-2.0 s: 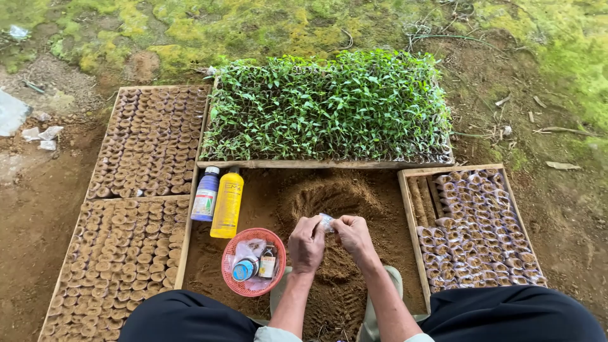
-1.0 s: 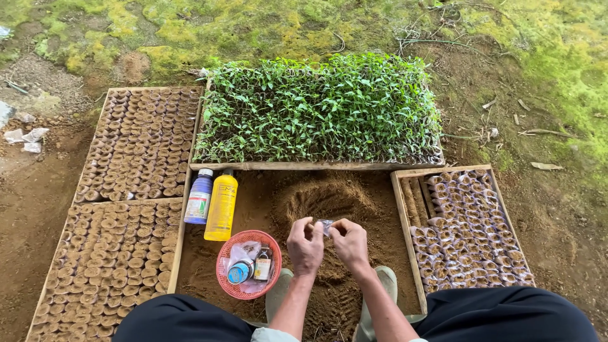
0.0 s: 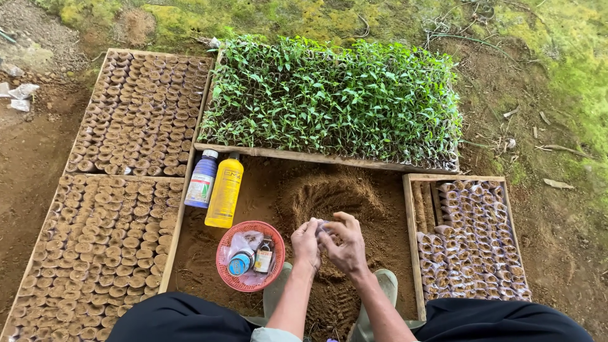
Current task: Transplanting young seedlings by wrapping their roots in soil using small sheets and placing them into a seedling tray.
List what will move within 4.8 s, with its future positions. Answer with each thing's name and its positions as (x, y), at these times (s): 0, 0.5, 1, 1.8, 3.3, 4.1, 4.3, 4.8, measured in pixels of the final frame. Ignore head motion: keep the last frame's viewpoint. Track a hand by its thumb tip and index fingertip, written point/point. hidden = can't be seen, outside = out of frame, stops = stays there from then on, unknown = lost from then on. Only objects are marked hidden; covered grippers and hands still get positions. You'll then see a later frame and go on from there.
small clear plastic seedling sleeve: (321, 229) (309, 226) (307, 224) (314, 222) (323, 223) (320, 224) (322, 226) (333, 223)
left hand: (313, 218)/(319, 220) (293, 217)/(305, 219) (294, 218)/(304, 213) (299, 213)/(310, 212) (309, 210)/(320, 210) (310, 212)/(320, 213) (311, 213)/(321, 216) (322, 219)/(327, 220)
right hand: (323, 234)/(325, 229) (341, 219)/(348, 208) (322, 228)/(323, 214) (351, 220)/(348, 219) (330, 218)/(322, 218) (326, 233)/(325, 228) (327, 230)/(328, 227) (335, 235)/(335, 233)

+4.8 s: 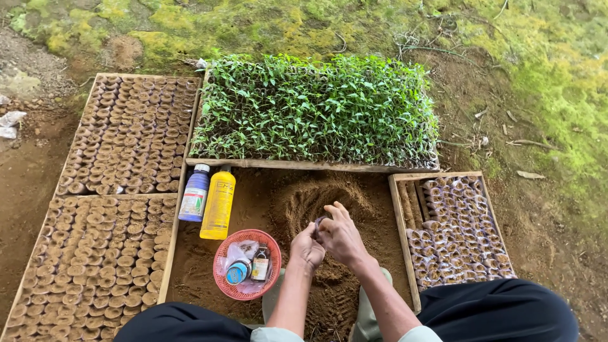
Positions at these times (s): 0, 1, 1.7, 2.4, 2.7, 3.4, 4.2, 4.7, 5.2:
right hand: (322, 235)/(322, 233) (344, 231)/(339, 214) (342, 226)/(341, 227) (338, 215)/(335, 212) (336, 215)/(333, 211) (337, 217)/(330, 213) (333, 216)/(326, 211) (329, 223)/(328, 221) (326, 229)/(325, 226)

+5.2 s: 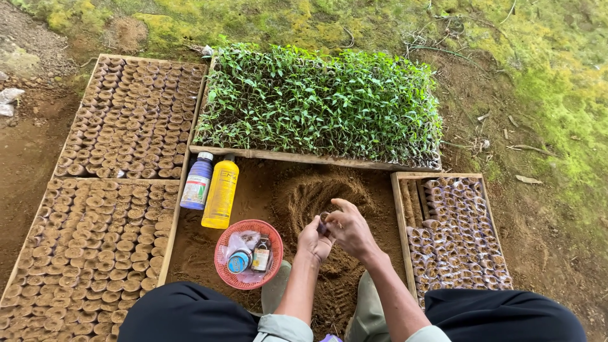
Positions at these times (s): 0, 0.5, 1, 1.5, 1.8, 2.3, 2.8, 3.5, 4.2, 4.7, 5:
small clear plastic seedling sleeve: (323, 224) (318, 220) (317, 214) (319, 210) (319, 209) (318, 210) (322, 209) (324, 211) (316, 211) (317, 215) (319, 217)
left hand: (314, 216)/(320, 217) (309, 210)/(318, 205) (306, 206)/(319, 207) (305, 201)/(316, 200) (306, 201)/(315, 199) (309, 201)/(318, 200) (309, 203)/(319, 201) (314, 202)/(322, 203) (302, 204)/(316, 202) (304, 206)/(321, 205) (304, 207)/(322, 208)
right hand: (329, 224)/(327, 222) (332, 232)/(338, 220) (335, 238)/(330, 243) (341, 198)/(338, 195) (329, 204)/(323, 199) (328, 207)/(321, 202) (324, 222)/(322, 218) (326, 205)/(326, 202) (339, 206)/(339, 202) (332, 254)/(327, 246) (332, 243)/(332, 240)

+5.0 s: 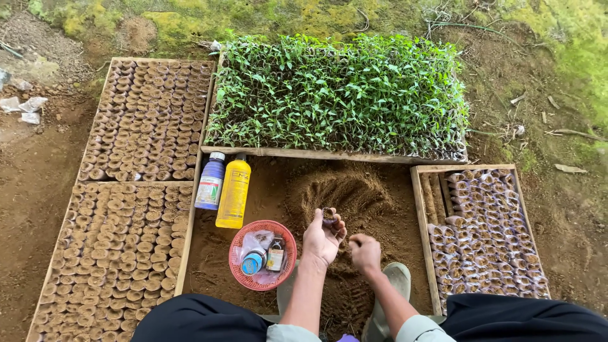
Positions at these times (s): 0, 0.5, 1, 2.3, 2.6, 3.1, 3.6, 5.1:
small clear plastic seedling sleeve: (329, 219) (335, 219) (336, 217) (421, 219) (414, 219) (417, 219) hidden hidden
left hand: (313, 209)/(332, 210) (321, 209)/(335, 210) (324, 207)/(336, 209) (369, 226)/(374, 227) (373, 229)/(375, 230) (364, 229)/(366, 230) (341, 231)/(345, 231) (273, 256)/(278, 254)
right hand: (345, 243)/(345, 240) (341, 214)/(337, 208) (338, 215)/(339, 207) (436, 222)/(427, 212) (429, 220)/(419, 215) (432, 223)/(421, 216) (421, 213)/(420, 208) (227, 248)/(236, 242)

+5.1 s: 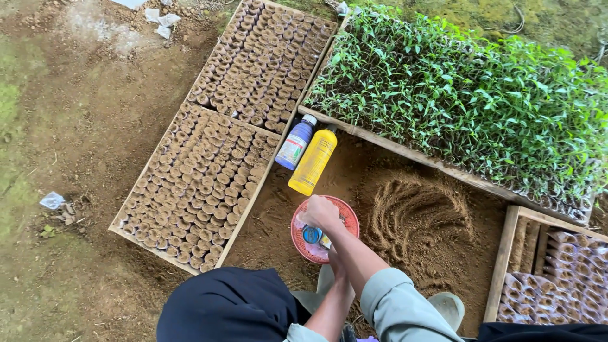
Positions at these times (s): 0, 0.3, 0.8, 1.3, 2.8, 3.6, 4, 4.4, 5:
small clear plastic seedling sleeve: hidden hidden (385, 220) (395, 227) (377, 205) (338, 199) (353, 191) (391, 221) (414, 227)
spare clear plastic sleeve: hidden hidden (383, 214) (336, 211) hidden hidden hidden hidden hidden
left hand: (340, 242)/(344, 242) (345, 238)/(349, 238) (363, 211)/(377, 221) (329, 215)/(332, 214) (371, 219)/(375, 225) (347, 216)/(350, 216) (348, 212)/(351, 212) (380, 205)/(390, 206) (405, 213)/(407, 212)
right hand: (301, 216)/(309, 213) (310, 213)/(309, 215) (397, 224)/(394, 225) (402, 228)/(400, 231) (398, 235)/(395, 237) (341, 203)/(343, 195) (359, 197)/(358, 199) (391, 225)/(393, 227) (407, 230)/(413, 239)

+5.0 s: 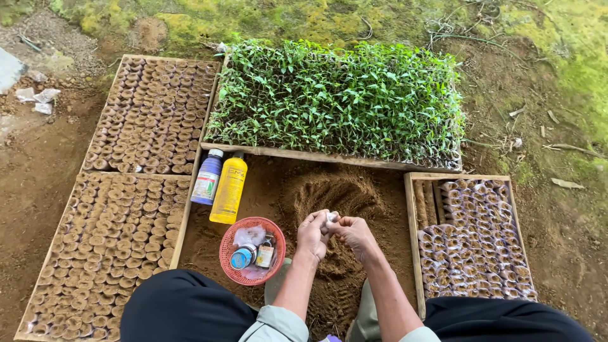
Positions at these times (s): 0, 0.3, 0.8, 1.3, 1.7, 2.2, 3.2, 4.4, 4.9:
small clear plastic seedling sleeve: (331, 219) (325, 223) (316, 219) (322, 215) (329, 216) (329, 214) (325, 218) stops
left hand: (322, 210)/(324, 209) (318, 214)/(320, 212) (307, 214)/(311, 209) (312, 207)/(316, 204) (318, 208)/(323, 205) (319, 208)/(325, 205) (316, 205)/(330, 199) stops
right hand: (326, 224)/(334, 230) (329, 216)/(333, 228) (322, 247)/(328, 230) (348, 233)/(349, 229) (348, 208)/(345, 203) (341, 207)/(336, 201) (337, 212)/(333, 207) (332, 215)/(323, 209) (332, 214)/(328, 209)

